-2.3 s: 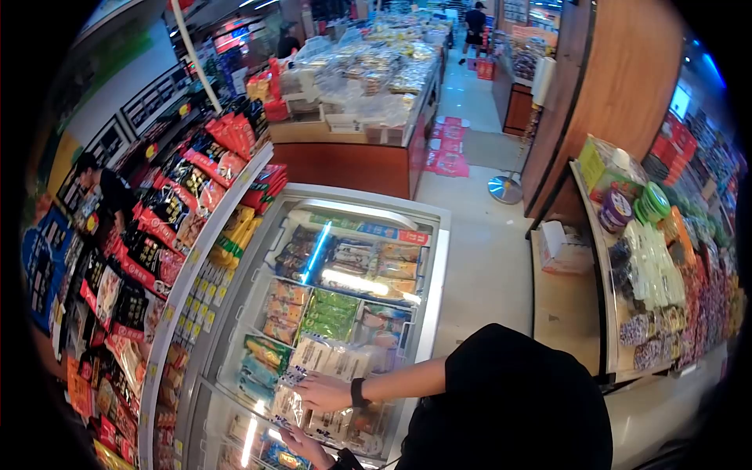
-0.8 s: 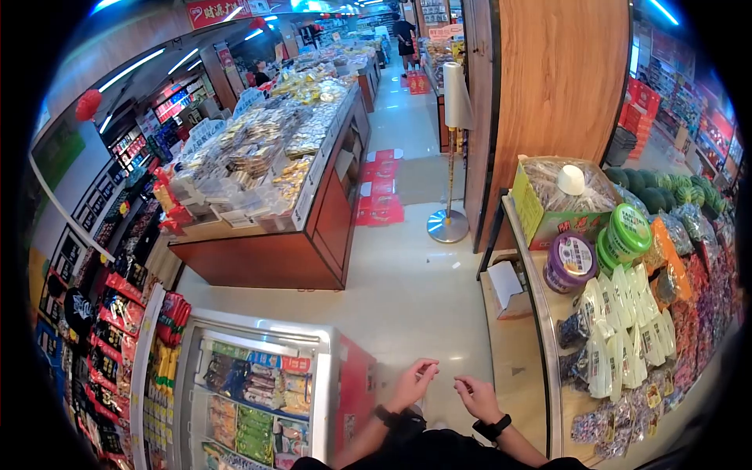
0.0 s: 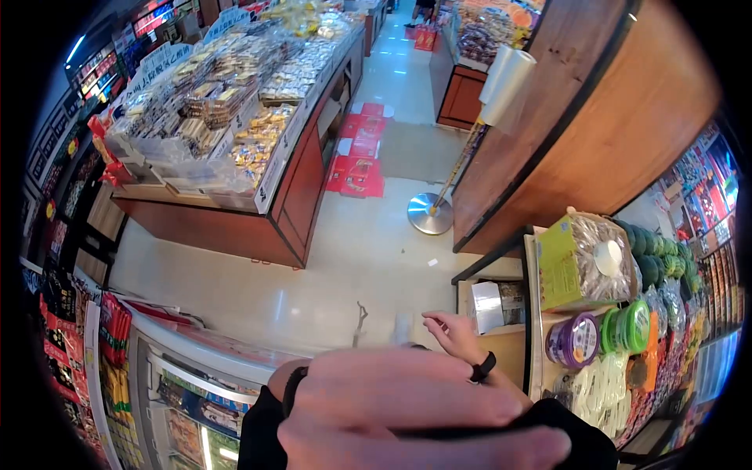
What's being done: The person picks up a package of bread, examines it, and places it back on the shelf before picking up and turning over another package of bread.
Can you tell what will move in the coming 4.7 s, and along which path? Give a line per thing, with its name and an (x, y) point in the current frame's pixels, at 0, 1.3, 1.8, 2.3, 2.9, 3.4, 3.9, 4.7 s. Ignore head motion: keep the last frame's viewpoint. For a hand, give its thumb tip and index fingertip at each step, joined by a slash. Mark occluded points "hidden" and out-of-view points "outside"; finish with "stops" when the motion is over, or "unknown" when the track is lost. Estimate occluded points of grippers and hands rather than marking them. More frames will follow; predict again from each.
white wrapped bread package: hidden (166, 148) (166, 148) (166, 148) (166, 149) (200, 110) (251, 103) (285, 125)
left hand: (491, 445)/(538, 446) (324, 127)/(326, 129) (263, 128)/(263, 127) (203, 125)/(195, 129) (169, 147)/(162, 156) (194, 118)/(186, 130) (241, 110)/(242, 112) (270, 127)/(273, 130)
right hand: (429, 323)/(427, 315) (354, 109)/(355, 113) (281, 111)/(281, 116) (206, 112)/(205, 117) (171, 139)/(172, 141) (206, 98)/(205, 97) (256, 83)/(256, 88) (294, 106)/(295, 111)

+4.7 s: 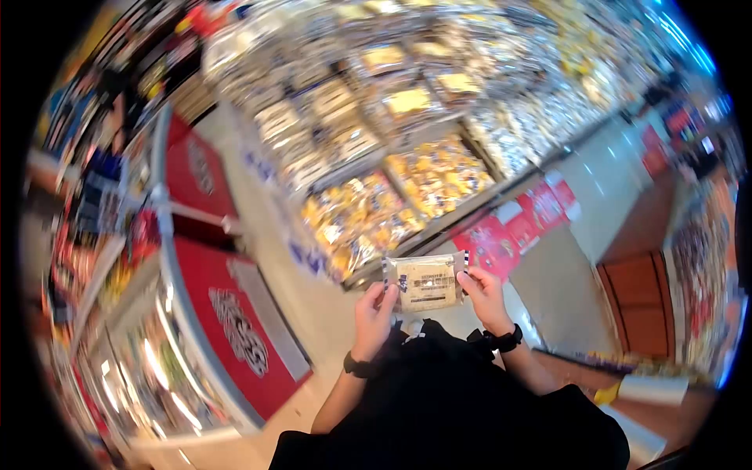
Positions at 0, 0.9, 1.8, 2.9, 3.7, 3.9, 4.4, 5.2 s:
white wrapped bread package: (425, 283) outside outside (128, 406) (132, 398) (132, 398) hidden hidden
left hand: (395, 289)/(399, 288) outside outside (123, 417)/(124, 411) (132, 426)/(133, 424) (147, 440)/(150, 439) (187, 467)/(191, 465) outside
right hand: (460, 275)/(456, 279) outside/(292, 466) outside (126, 418)/(125, 407) (138, 423)/(138, 416) (153, 440)/(154, 435) outside outside

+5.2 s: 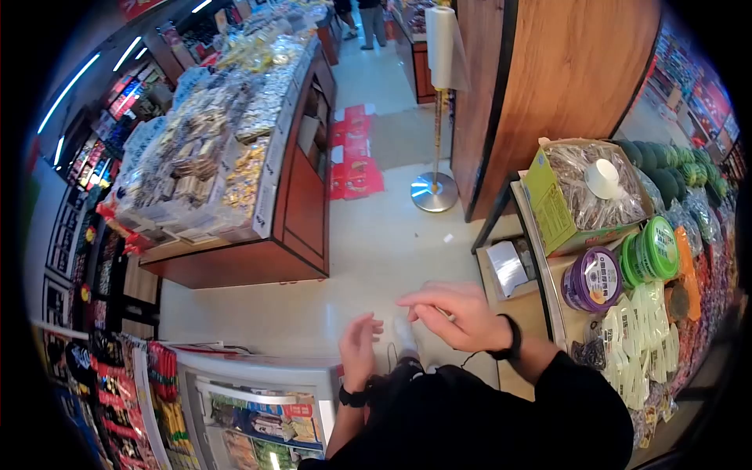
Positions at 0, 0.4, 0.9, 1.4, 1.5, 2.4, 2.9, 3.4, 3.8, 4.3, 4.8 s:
white wrapped bread package: hidden hidden hidden hidden (172, 213) (172, 213) (172, 213) (172, 213) (171, 213) (187, 198) (217, 182)
left hand: (368, 326)/(372, 316) (339, 231)/(345, 223) (325, 177)/(329, 170) (305, 157)/(306, 153) (299, 159)/(299, 155) (249, 164)/(248, 160) (215, 175)/(210, 177) (180, 192)/(177, 202) (172, 205)/(170, 217) (181, 194)/(181, 203) (208, 181)/(209, 187)
right hand: (419, 307)/(403, 300) (296, 168)/(309, 160) (295, 63)/(311, 46) (334, 112)/(342, 110) (329, 122)/(335, 122) (260, 149)/(262, 149) (223, 164)/(225, 166) (177, 183)/(177, 184) (174, 194)/(175, 194) (185, 183)/(186, 187) (212, 168)/(212, 176)

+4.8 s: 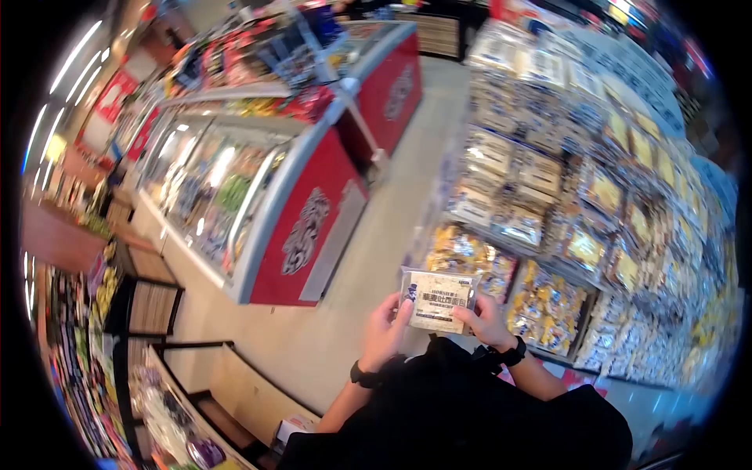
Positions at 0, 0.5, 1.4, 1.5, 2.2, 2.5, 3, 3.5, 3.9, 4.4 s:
white wrapped bread package: (438, 301) (267, 357) (193, 359) (178, 356) (153, 318) (143, 288) (145, 250) (147, 203) (157, 173) (157, 171)
left hand: (410, 303)/(413, 293) (248, 374)/(251, 368) (189, 373)/(190, 370) (173, 366)/(174, 364) (150, 328)/(153, 326) (140, 298)/(142, 295) (141, 261)/(144, 259) (143, 212)/(146, 208) (154, 179)/(159, 174) (148, 189)/(152, 186)
right hand: (455, 311)/(449, 298) (274, 363)/(274, 351) (196, 348)/(198, 344) (184, 346)/(187, 345) (155, 308)/(156, 307) (144, 282)/(148, 281) (147, 247)/(151, 244) (150, 202)/(153, 198) (157, 178)/(161, 175) (150, 198)/(152, 196)

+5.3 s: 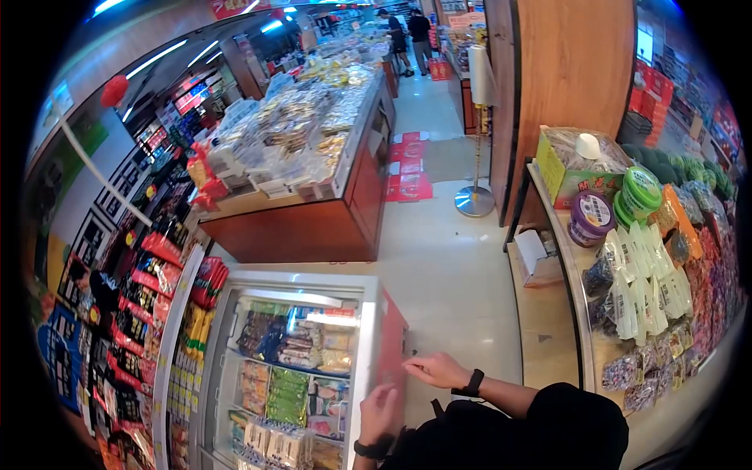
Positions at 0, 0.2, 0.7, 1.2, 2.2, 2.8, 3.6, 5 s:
left hand: (394, 393)/(392, 387) (415, 357)/(415, 351) (451, 267)/(452, 266) (445, 199)/(449, 202) (369, 159)/(369, 163) (363, 126)/(365, 128) (337, 119)/(339, 121) (267, 161)/(262, 170)
right hand: (410, 370)/(408, 366) (437, 336)/(433, 332) (471, 254)/(469, 254) (474, 191)/(476, 194) (392, 137)/(391, 140) (384, 113)/(385, 115) (344, 57)/(343, 56) (265, 151)/(267, 156)

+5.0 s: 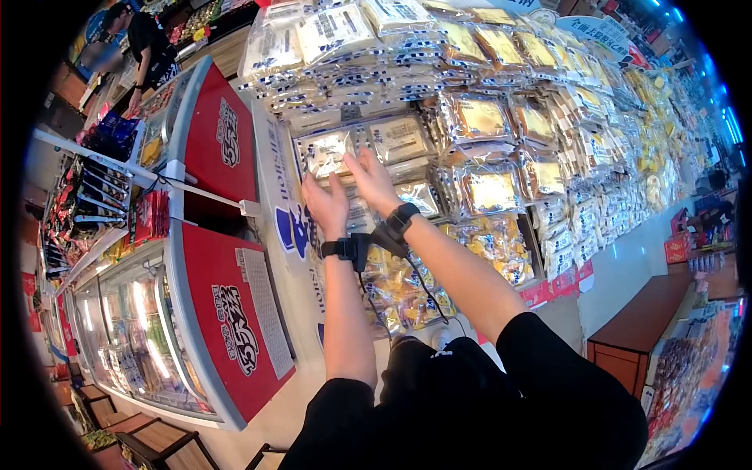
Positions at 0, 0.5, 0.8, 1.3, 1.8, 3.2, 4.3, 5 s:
white wrapped bread package: (327, 154) (340, 158) (412, 212) (476, 349) (415, 438) outside (167, 461) (127, 428)
left hand: (332, 174)/(309, 173) (327, 188)/(327, 182) (383, 238)/(374, 223) (446, 370)/(443, 361) (403, 454)/(399, 448) outside (179, 469)/(177, 465) (134, 438)/(131, 433)
right hand: (346, 157)/(362, 150) (355, 162)/(369, 155) (432, 228)/(432, 216) (512, 354)/(506, 335) (445, 435)/(436, 419) outside (168, 465)/(165, 460) (129, 431)/(125, 423)

